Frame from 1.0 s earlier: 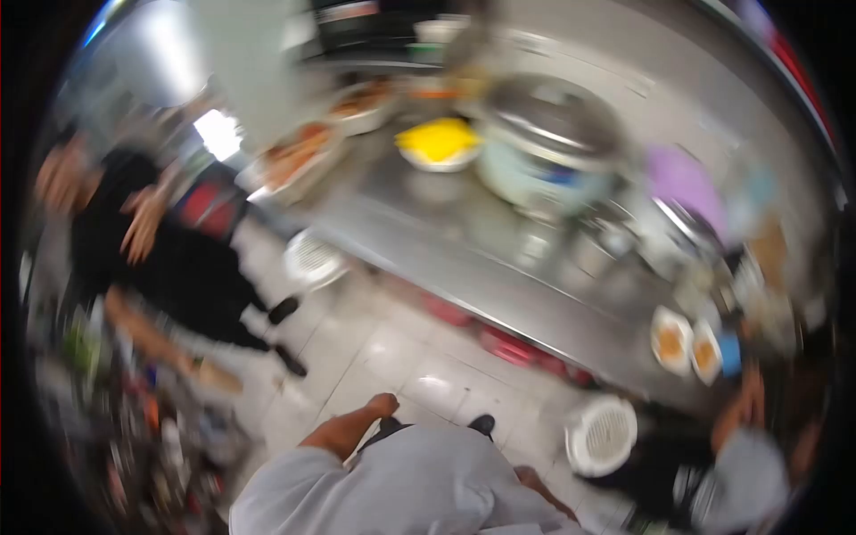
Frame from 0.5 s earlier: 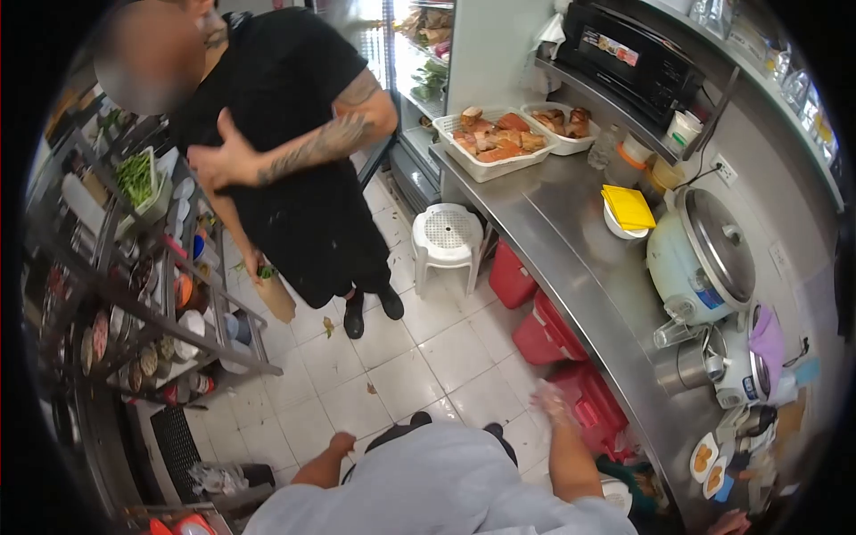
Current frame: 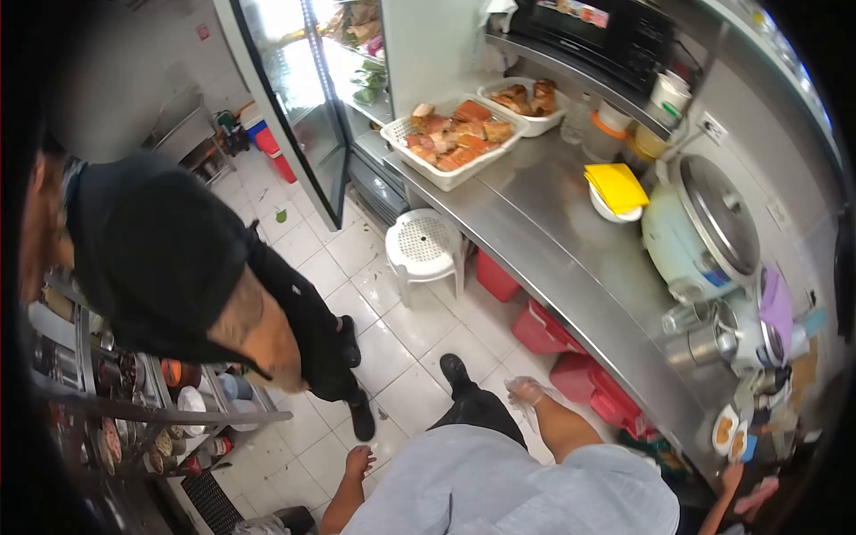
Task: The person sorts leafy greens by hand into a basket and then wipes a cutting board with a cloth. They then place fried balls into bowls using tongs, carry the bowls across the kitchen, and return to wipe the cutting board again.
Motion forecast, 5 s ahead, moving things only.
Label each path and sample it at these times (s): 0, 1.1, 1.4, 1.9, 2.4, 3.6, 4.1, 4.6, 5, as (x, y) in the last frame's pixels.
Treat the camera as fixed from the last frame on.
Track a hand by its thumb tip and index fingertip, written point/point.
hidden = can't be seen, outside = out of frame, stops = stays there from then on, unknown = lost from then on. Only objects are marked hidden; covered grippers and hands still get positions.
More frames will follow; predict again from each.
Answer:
left hand: (368, 447)/(370, 446) (339, 404)/(346, 408) (296, 385)/(304, 388) (276, 345)/(285, 349) (258, 313)/(267, 316) (227, 319)/(232, 326) (185, 285)/(190, 287) (191, 234)/(195, 239) (188, 229)/(192, 232)
right hand: (503, 395)/(508, 389) (351, 246)/(355, 248) (358, 240)/(361, 243) (322, 208)/(324, 207) (291, 183)/(296, 188) (184, 220)/(187, 226) (148, 221)/(151, 226) (107, 249)/(104, 252) (126, 246)/(125, 249)

